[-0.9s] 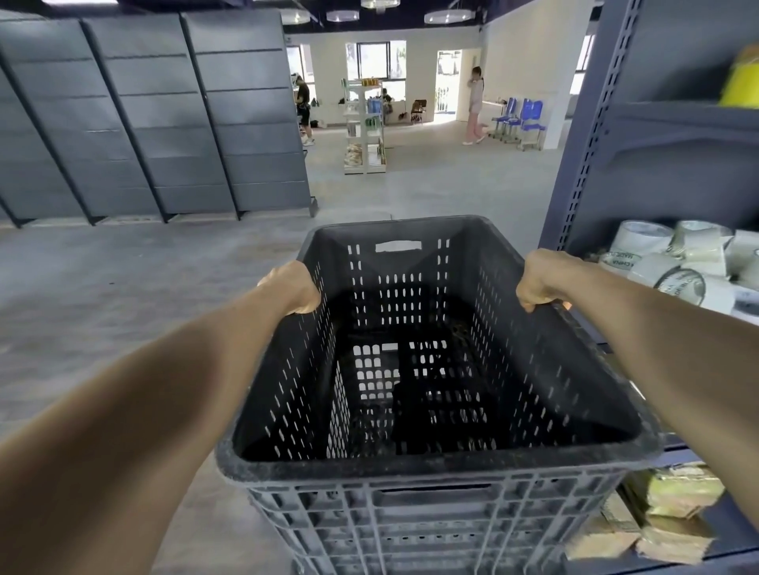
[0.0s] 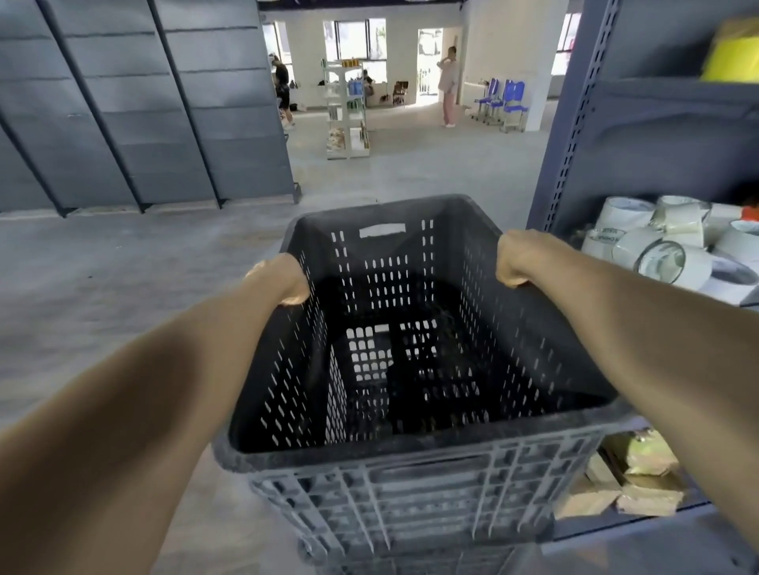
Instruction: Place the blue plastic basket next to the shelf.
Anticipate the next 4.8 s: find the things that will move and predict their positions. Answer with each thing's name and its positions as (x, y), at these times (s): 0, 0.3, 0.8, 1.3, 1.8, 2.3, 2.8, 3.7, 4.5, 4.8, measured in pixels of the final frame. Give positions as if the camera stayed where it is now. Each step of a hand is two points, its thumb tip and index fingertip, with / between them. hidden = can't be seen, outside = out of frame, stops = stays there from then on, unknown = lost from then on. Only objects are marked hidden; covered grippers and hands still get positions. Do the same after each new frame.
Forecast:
large dark gray plastic crate: (409, 373) (405, 372) (405, 367) (405, 375) (408, 381) (415, 419) (418, 416) (416, 429) (422, 434) (416, 439)
left hand: (277, 290)/(277, 298) (280, 292)/(278, 300) (288, 282)/(283, 286) (281, 302)/(272, 284) (391, 332)/(385, 338) (353, 490)/(349, 475) (366, 457)/(357, 443) (364, 472)/(346, 450) (366, 478)/(348, 433) (355, 497)/(331, 443)
right hand: (522, 275)/(517, 270) (524, 272)/(524, 276) (515, 277)/(521, 272) (529, 278)/(523, 285) (436, 338)/(441, 342) (426, 464)/(446, 453) (433, 441)/(460, 429) (437, 463)/(462, 451) (438, 456)/(461, 439) (433, 457)/(448, 427)

